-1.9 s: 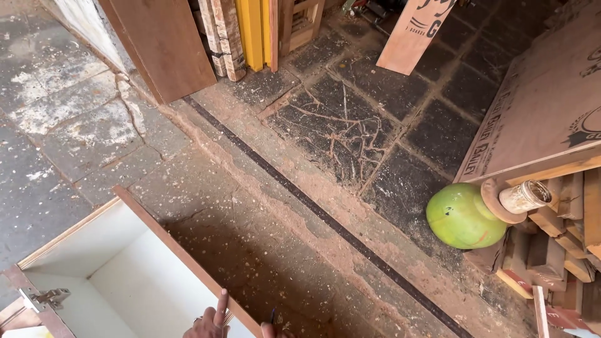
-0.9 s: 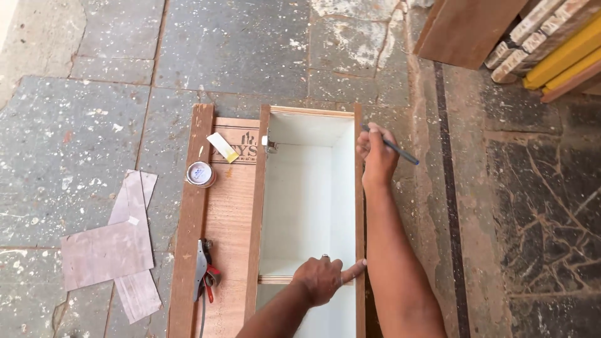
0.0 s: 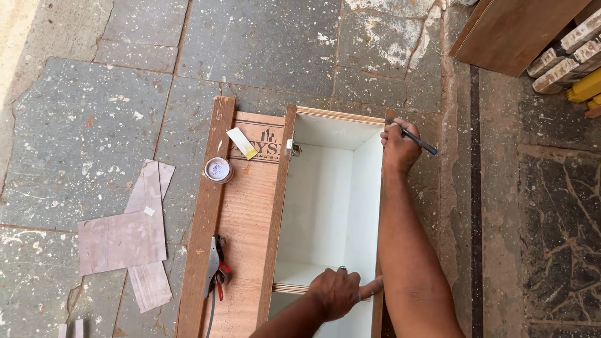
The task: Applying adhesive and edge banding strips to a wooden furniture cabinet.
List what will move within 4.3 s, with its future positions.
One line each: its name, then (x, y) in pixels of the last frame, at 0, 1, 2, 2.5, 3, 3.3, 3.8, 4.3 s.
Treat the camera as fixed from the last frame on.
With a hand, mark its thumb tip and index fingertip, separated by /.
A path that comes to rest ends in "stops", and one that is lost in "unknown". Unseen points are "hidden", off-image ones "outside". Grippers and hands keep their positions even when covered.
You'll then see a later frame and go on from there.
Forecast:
brown edge banding strip: (379, 268) (380, 266) outside outside outside outside outside outside
black pen: (415, 139) (429, 304) hidden hidden hidden outside stops
left hand: (355, 295)/(383, 276) (346, 298)/(384, 280) outside unknown
right hand: (394, 124)/(395, 120) (418, 273)/(420, 261) unknown

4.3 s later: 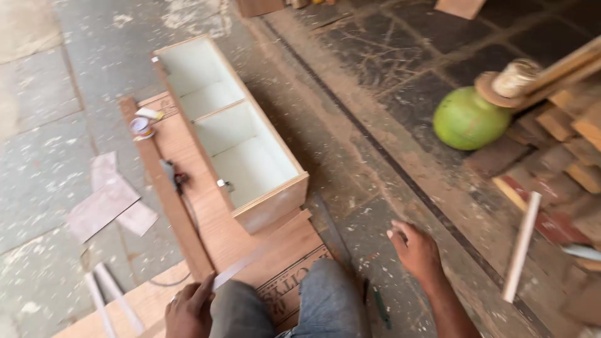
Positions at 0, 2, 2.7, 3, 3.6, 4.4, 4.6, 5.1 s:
brown edge banding strip: (230, 272) hidden (308, 169) (303, 176) (225, 211) (219, 213) (223, 215) (213, 214)
flat metal file: (331, 227) hidden hidden hidden (341, 193) (334, 205) (335, 214) (330, 211)

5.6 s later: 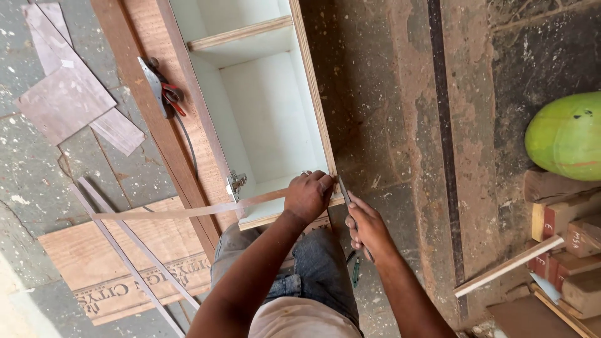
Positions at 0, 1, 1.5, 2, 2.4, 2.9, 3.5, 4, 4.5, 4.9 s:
brown edge banding strip: (214, 208) hidden outside outside (63, 90) outside outside outside outside outside
flat metal file: (348, 202) (362, 237) (365, 208) stops
left hand: (332, 187)/(331, 182) outside unknown
right hand: (355, 210)/(352, 197) (300, 298)/(306, 276) outside outside (322, 154)/(344, 125) (319, 105)/(339, 80) (327, 109)/(349, 85) (325, 113)/(347, 87) (321, 122)/(342, 95) (317, 122)/(343, 93)

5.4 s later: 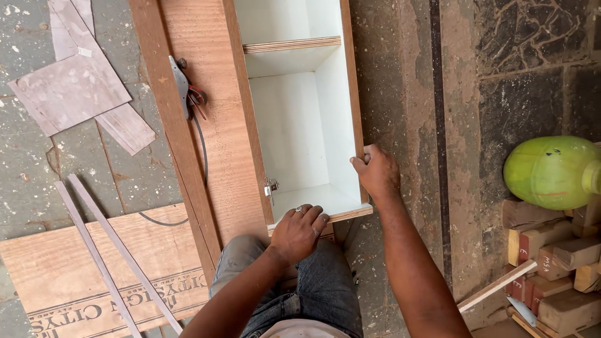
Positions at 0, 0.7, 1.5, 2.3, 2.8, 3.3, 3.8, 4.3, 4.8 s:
brown edge banding strip: (354, 84) (351, 64) (372, 53) (366, 65) stops
white and yellow glue spreader: outside outside outside outside outside outside outside outside (190, 2)
left hand: (316, 229)/(323, 214) (315, 232)/(324, 217) (330, 239)/(334, 229) outside outside outside (220, 218)/(216, 213) outside outside
right hand: (353, 162)/(364, 160) (352, 175)/(365, 148) (360, 184)/(376, 163) (336, 305)/(337, 290) outside/(336, 323) (339, 336)/(347, 322) (286, 110)/(293, 74) (282, 101)/(281, 82) (291, 105)/(286, 88)

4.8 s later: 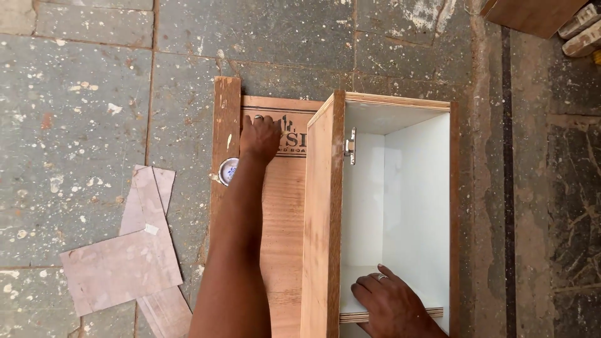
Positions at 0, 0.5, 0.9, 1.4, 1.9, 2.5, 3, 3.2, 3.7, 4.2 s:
wooden cabinet with white interior: (385, 235) (385, 235) (385, 235) (385, 235) (365, 255) (373, 259) (379, 257) (395, 250) (398, 236) (400, 224)
small adhesive tin: (229, 172) (236, 165) (250, 294) outside outside outside outside stops
white and yellow glue spreader: (256, 137) (251, 165) (247, 303) outside outside outside outside outside outside outside
wide brown laminate strips: (223, 160) (223, 160) (223, 160) (223, 160) (223, 160) (223, 160) (211, 260) (218, 263) (154, 270) (143, 299)
thin pinkish edge banding strip: outside outside outside outside outside outside outside outside outside (136, 329)
thin pinkish edge banding strip: outside outside outside outside outside outside outside outside outside (131, 333)
left hand: (274, 135)/(273, 129) (249, 186)/(243, 151) outside/(230, 293) outside outside outside outside outside outside outside
right hand: (364, 320)/(359, 290) (357, 315)/(355, 281) (351, 305)/(359, 274) outside outside outside outside outside unknown

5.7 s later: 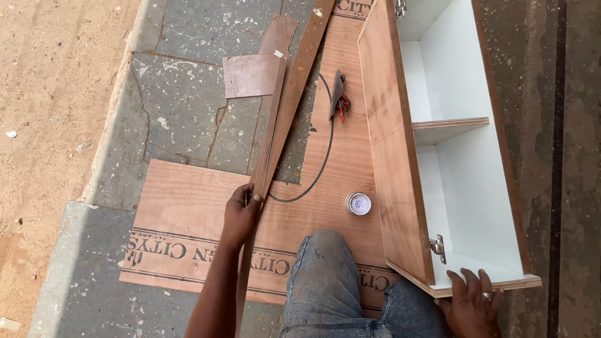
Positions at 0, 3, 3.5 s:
wooden cabinet with white interior: (446, 146) (420, 133) (420, 133)
thin pinkish edge banding strip: (265, 169) (336, 74) (368, 97)
right hand: (437, 304)/(454, 273) (334, 179)/(338, 174) (328, 215)/(333, 210)

